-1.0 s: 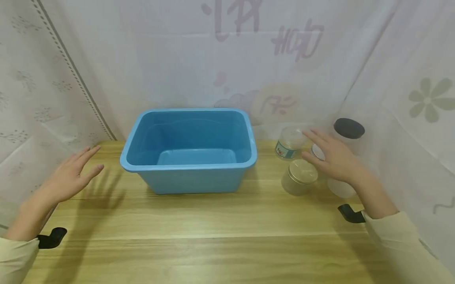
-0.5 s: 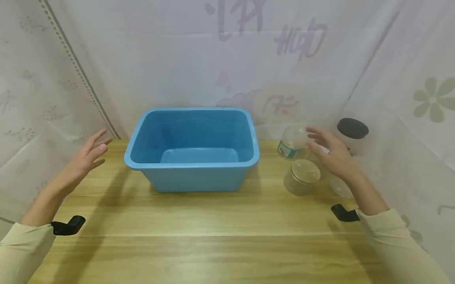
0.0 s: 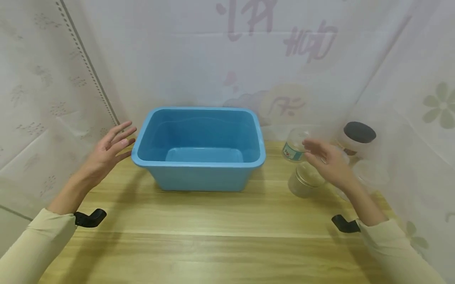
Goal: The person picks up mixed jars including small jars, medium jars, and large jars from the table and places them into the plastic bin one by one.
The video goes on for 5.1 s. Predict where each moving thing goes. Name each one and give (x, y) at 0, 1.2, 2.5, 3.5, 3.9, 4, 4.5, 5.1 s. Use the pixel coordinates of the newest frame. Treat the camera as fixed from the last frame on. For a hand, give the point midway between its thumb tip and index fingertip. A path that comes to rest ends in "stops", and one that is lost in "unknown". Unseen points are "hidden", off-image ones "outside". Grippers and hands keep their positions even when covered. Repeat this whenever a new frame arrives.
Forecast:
left hand: (136, 132) (150, 141) stops
right hand: (313, 148) (310, 159) (312, 169) (312, 173) (312, 173) (312, 173) (311, 173) (311, 166)

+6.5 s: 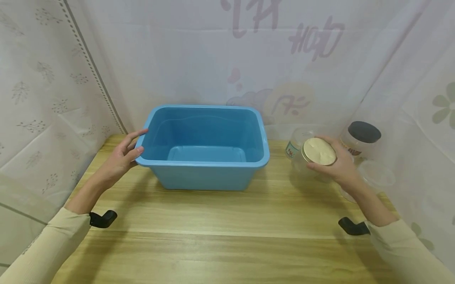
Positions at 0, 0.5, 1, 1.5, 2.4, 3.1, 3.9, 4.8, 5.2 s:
small clear jar with gold lid: (314, 158) (311, 152) (311, 146) (308, 141) (303, 130) (299, 122) (283, 119) (264, 126) (256, 130)
right hand: (321, 150) (317, 145) (316, 139) (313, 134) (307, 124) (298, 121) (281, 121) (264, 129) (257, 133)

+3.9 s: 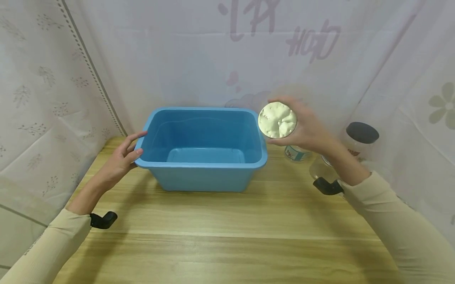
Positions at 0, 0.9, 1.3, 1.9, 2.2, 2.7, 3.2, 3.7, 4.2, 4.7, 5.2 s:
small clear jar with gold lid: (277, 121) (259, 128) (252, 132) (245, 137) (242, 141) (237, 146) (201, 158) stops
right hand: (278, 123) (262, 131) (254, 135) (247, 145) (245, 151) (242, 157) (240, 145) (254, 139) (270, 134) (281, 131) (291, 128)

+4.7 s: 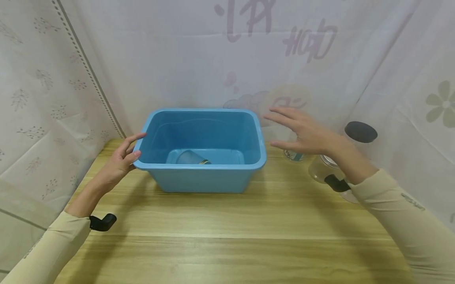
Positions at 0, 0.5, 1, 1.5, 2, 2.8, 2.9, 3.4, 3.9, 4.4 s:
right hand: (278, 131) (289, 128) (295, 128) (308, 125) (322, 122) (334, 125) (335, 126) (346, 131) (361, 142) (372, 149)

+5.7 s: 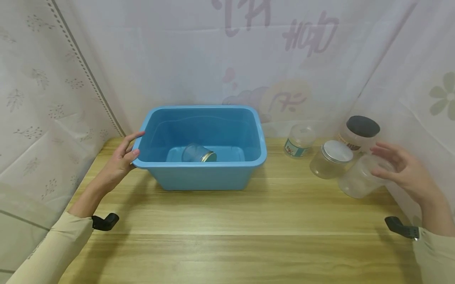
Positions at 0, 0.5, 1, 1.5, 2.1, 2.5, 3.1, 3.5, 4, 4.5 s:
large frosted jar with translucent lid: (365, 176) (365, 176) (369, 175) (375, 170) (379, 163) (377, 163) (375, 159) (373, 151) (361, 146) (349, 141)
right hand: (385, 160) (386, 166) (385, 167) (393, 159) (395, 152) (394, 151) (392, 147) (388, 139) (374, 134) (360, 130)

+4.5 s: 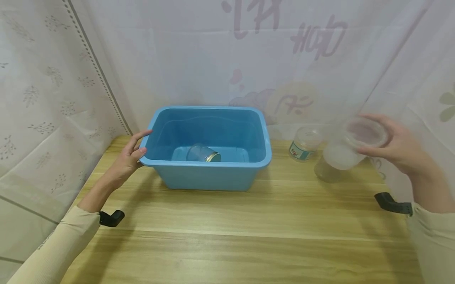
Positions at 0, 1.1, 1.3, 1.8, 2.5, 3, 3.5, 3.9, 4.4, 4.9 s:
large frosted jar with translucent lid: (355, 144) (333, 131) (329, 129) (316, 125) (303, 119) (296, 117) (288, 117) (281, 120) (275, 122) (266, 126)
right hand: (366, 133) (341, 124) (336, 123) (320, 124) (308, 120) (301, 120) (294, 120) (286, 123) (279, 125) (270, 129)

